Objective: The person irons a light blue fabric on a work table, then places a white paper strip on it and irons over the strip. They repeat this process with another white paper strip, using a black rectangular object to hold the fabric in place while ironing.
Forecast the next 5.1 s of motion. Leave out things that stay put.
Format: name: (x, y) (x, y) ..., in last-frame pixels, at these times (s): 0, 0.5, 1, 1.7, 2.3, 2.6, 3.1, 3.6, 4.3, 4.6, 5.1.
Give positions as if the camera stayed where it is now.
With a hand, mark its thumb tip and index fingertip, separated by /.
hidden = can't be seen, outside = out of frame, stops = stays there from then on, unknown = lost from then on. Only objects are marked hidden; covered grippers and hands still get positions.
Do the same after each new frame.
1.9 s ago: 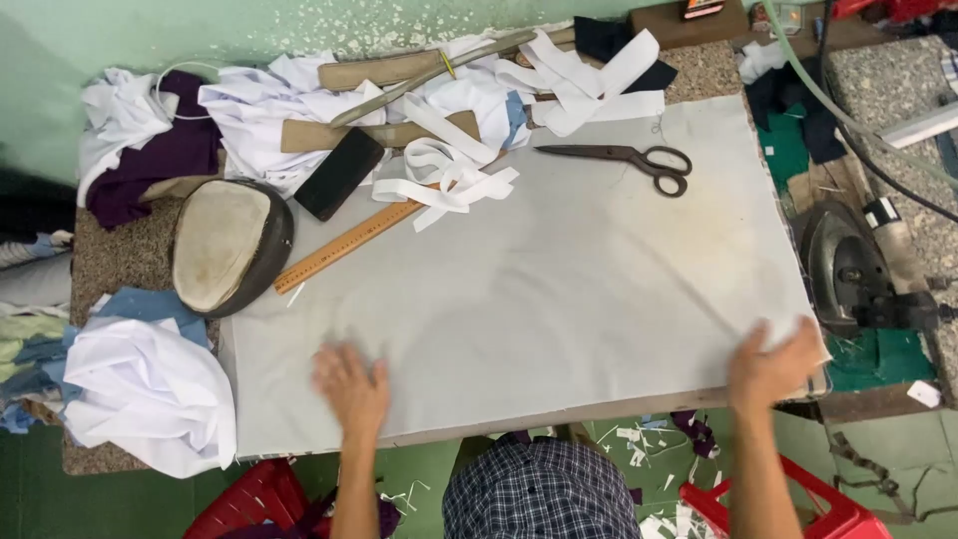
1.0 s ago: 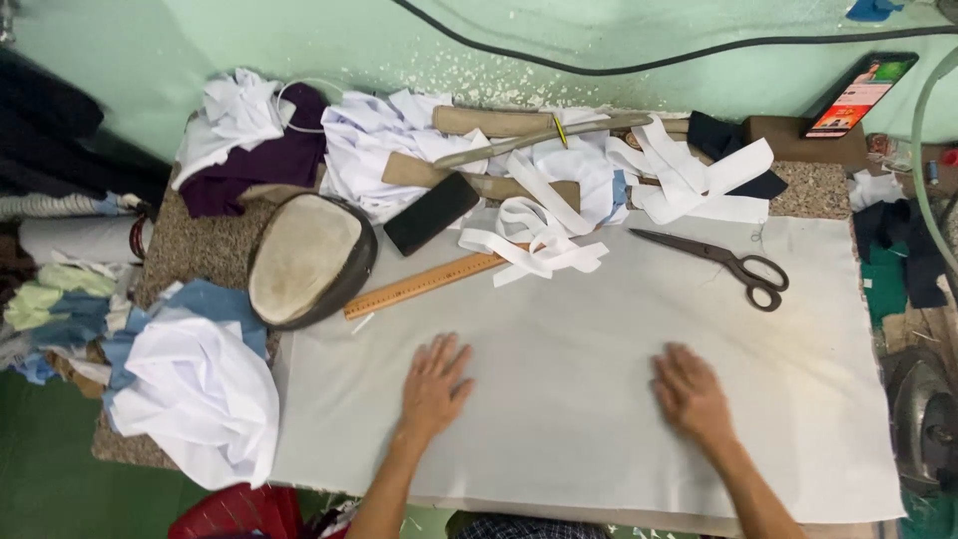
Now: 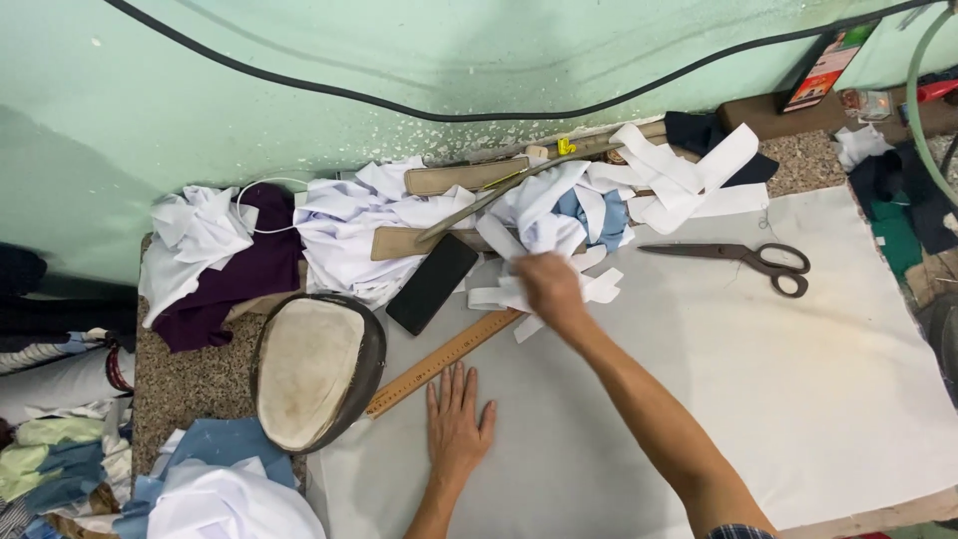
light blue fabric: (602, 219) (632, 222) (790, 386) (738, 403) (616, 526) (703, 426) (633, 419) (635, 427) (658, 472) (656, 472) (616, 496)
left hand: (493, 404)/(473, 369) (494, 404)/(473, 370) (518, 419)/(495, 393) (685, 479)/(680, 492) outside/(526, 536) (487, 434)/(492, 419) outside outside outside/(521, 528) (541, 475)/(511, 442) outside
right hand: (531, 267)/(512, 266) (723, 216)/(730, 212) outside outside (672, 467)/(679, 450) (863, 361)/(883, 337) (907, 435)/(873, 423) (835, 462)/(811, 441) (840, 525)/(847, 502) (786, 498)/(811, 460) outside/(782, 513)

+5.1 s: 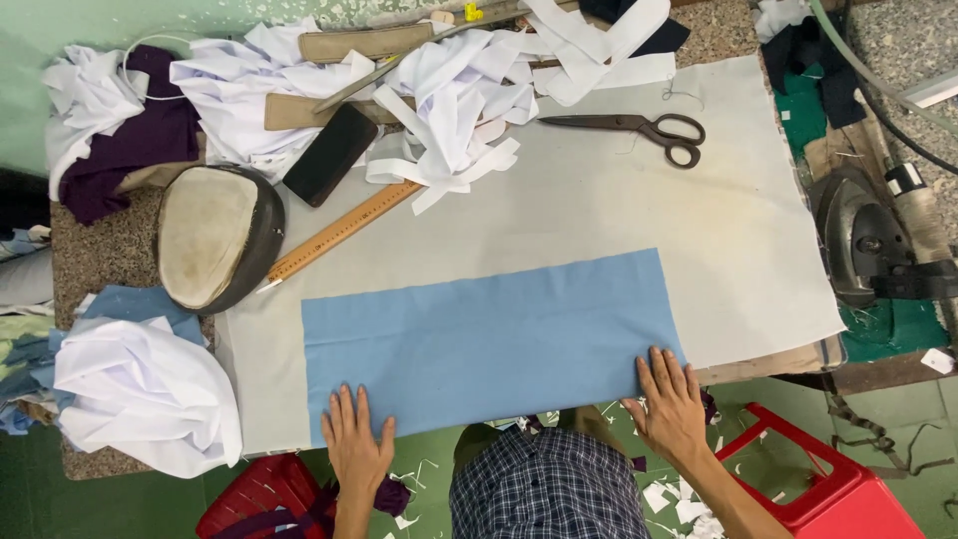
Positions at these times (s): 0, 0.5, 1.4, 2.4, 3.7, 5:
steam iron: (871, 240) (871, 240) (788, 260) (312, 333) (599, 290) (876, 230)
left hand: (390, 419)/(359, 388) (453, 358)/(422, 324) (540, 326)/(512, 294) (306, 388)/(258, 382) (356, 331)/(327, 301) (513, 348)/(475, 316)
right hand: (622, 402)/(640, 358) (848, 296)/(925, 268) (781, 262)/(808, 234) (253, 353)/(280, 332) (574, 261)/(604, 270) (903, 177)/(929, 196)

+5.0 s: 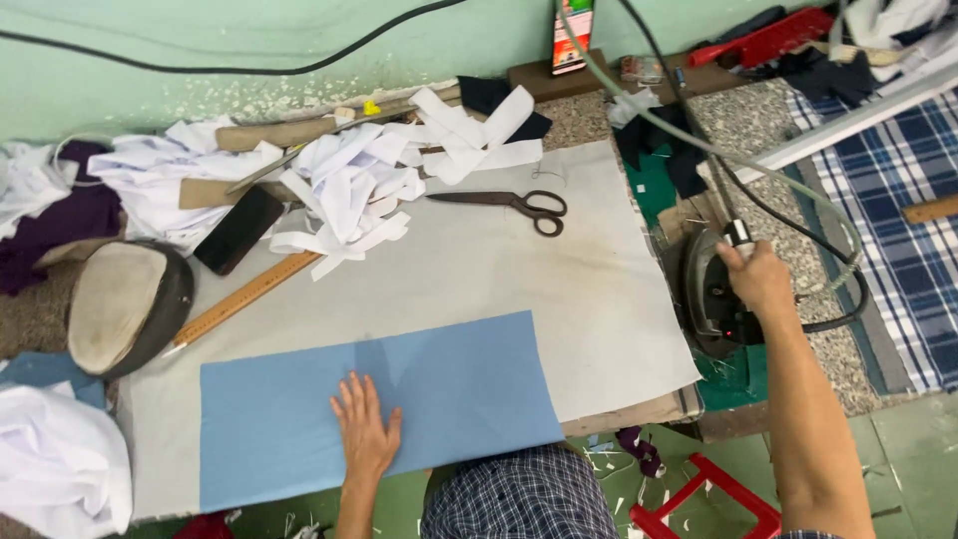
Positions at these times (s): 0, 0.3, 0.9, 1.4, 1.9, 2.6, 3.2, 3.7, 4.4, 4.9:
long curved white paper strip: hidden hidden hidden hidden hidden (429, 107) (446, 118) (446, 136) (402, 372) (419, 452)
white paper strip with square ends: (446, 120) (446, 120) (446, 120) (446, 120) (446, 120) (409, 123) (368, 245) stops
left hand: (397, 406)/(363, 375) (428, 411)/(401, 374) (313, 376)/(283, 347) (294, 339)/(269, 309) (324, 292)/(303, 256) (322, 286)/(304, 254) (317, 285)/(304, 256) (317, 285)/(304, 255) (339, 341)/(351, 334) (324, 469)/(332, 463)
right hand: (720, 243)/(750, 259) (717, 321)/(755, 269) (454, 345)/(466, 327) (443, 317)/(454, 311) (435, 161)/(441, 145) (420, 133)/(420, 128) (415, 124)/(417, 122) (446, 177)/(466, 160) (461, 399)/(460, 380) (518, 431)/(523, 432)

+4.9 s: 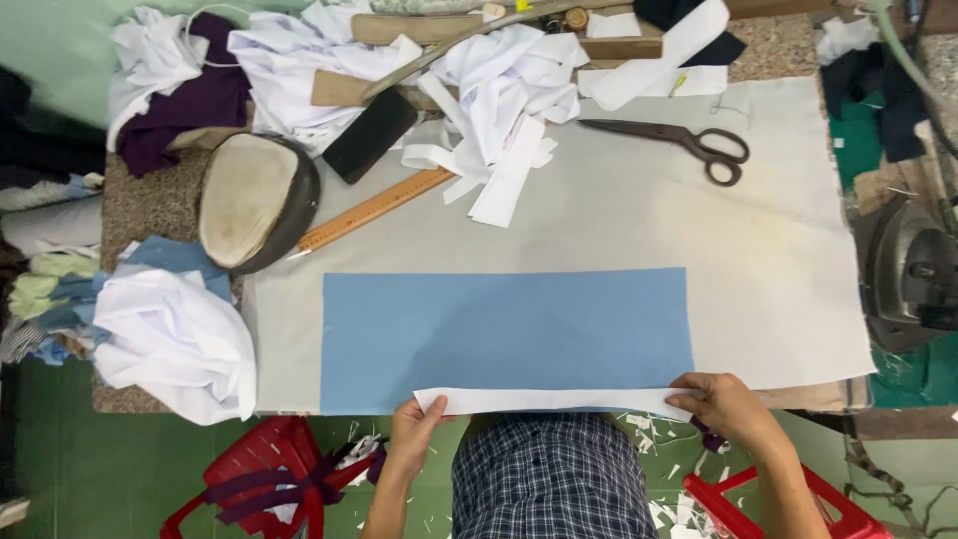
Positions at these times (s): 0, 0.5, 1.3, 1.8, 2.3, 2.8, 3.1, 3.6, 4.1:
steam iron: (916, 273) (916, 273) (916, 273) (916, 273) (928, 272) (838, 311) (702, 317) (792, 295) (759, 313)
long curved white paper strip: (551, 401) (517, 383) (516, 325) (507, 301) stops
left hand: (444, 400)/(448, 395) (411, 388)/(410, 386) (396, 329)/(401, 335) (412, 332)/(386, 321) (570, 364)/(550, 328) (578, 349)/(567, 300) (579, 344)/(569, 303) (576, 347)/(567, 302) (381, 444)/(378, 439)
right hand: (669, 399)/(669, 400) (655, 390)/(661, 386) (638, 336)/(656, 319) (790, 267)/(815, 253) (953, 243)/outside (870, 285)/(905, 267) (705, 287)/(742, 278) (797, 250)/(842, 251) (697, 312)/(713, 295)

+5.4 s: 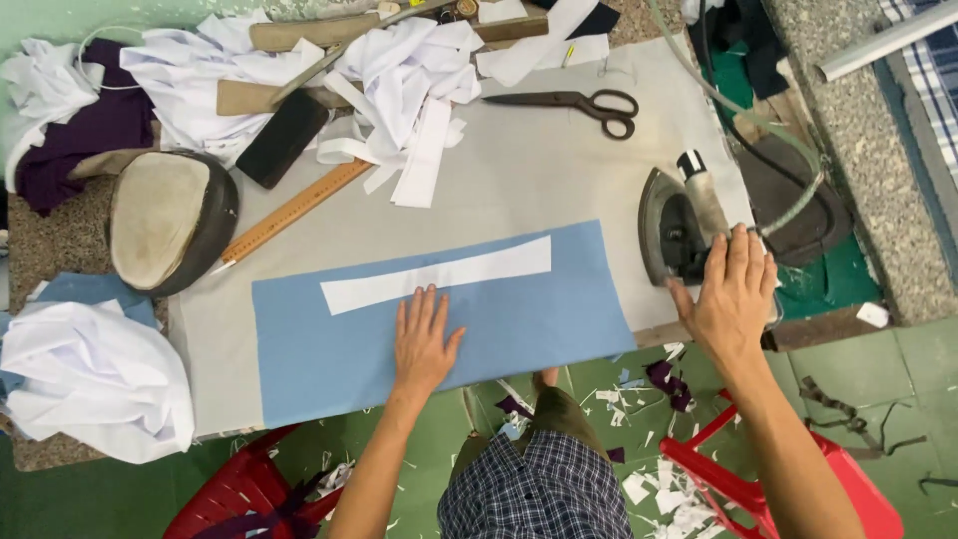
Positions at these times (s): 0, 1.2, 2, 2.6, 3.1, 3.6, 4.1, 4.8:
steam iron: (689, 228) (576, 239) (676, 191) (673, 187) (675, 186) (679, 204) stops
long curved white paper strip: (437, 275) (437, 275) (431, 164) (424, 170) stops
white paper strip with rounded corners: (542, 37) (542, 37) (542, 37) (542, 37) (522, 67) (498, 261) (506, 276) (583, 239)
white paper strip with rounded corners: hidden hidden hidden hidden hidden hidden (446, 269) (429, 212)
white paper strip with rounded corners: hidden hidden hidden hidden hidden hidden (474, 282) (542, 245)
left hand: (463, 325)/(447, 296) (511, 304)/(498, 265) (407, 137)/(344, 132) (512, 84)/(517, 65) (468, 85)/(478, 61) (476, 267)/(493, 248) (455, 273)/(460, 281) (415, 172)/(406, 168)
right hand: (673, 278)/(719, 236) (575, 220)/(609, 211) (678, 254)/(701, 182) (666, 181)/(700, 161) (656, 182)/(699, 156) (498, 288)/(497, 252) (498, 264)/(499, 265) (572, 233)/(578, 230)

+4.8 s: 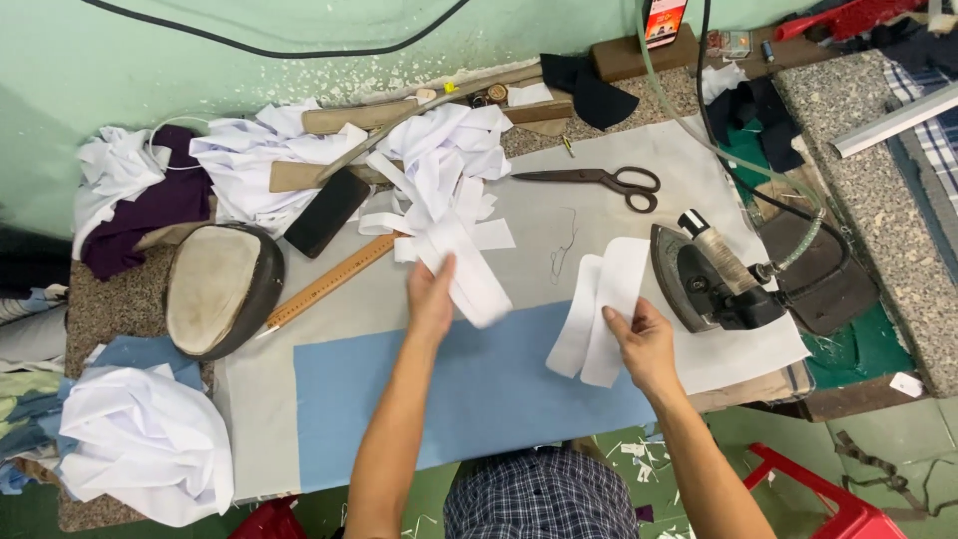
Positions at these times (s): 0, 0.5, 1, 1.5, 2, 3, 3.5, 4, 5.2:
white paper strip with rounded corners: (615, 311) (612, 323) (629, 333) (697, 365) (677, 353) (549, 334) stops
white paper strip with rounded corners: (461, 273) (380, 159) stops
white paper strip with rounded corners: (576, 317) (575, 320) (547, 317) (378, 211) stops
left hand: (457, 249)/(446, 242) (545, 344)/(548, 346) (536, 304)/(535, 306) (565, 256)/(556, 253) (660, 477)/(651, 456) (397, 375)/(392, 374) (497, 362)/(483, 350) (543, 393)/(521, 368) (576, 373)/(549, 339)
right hand: (605, 307)/(610, 303) (612, 334)/(613, 332) (634, 328)/(635, 331) (701, 380)/(700, 381) (712, 370)/(708, 359) (713, 298)/(738, 252) (716, 301)/(739, 258) (713, 319)/(746, 280) (722, 298)/(729, 263)

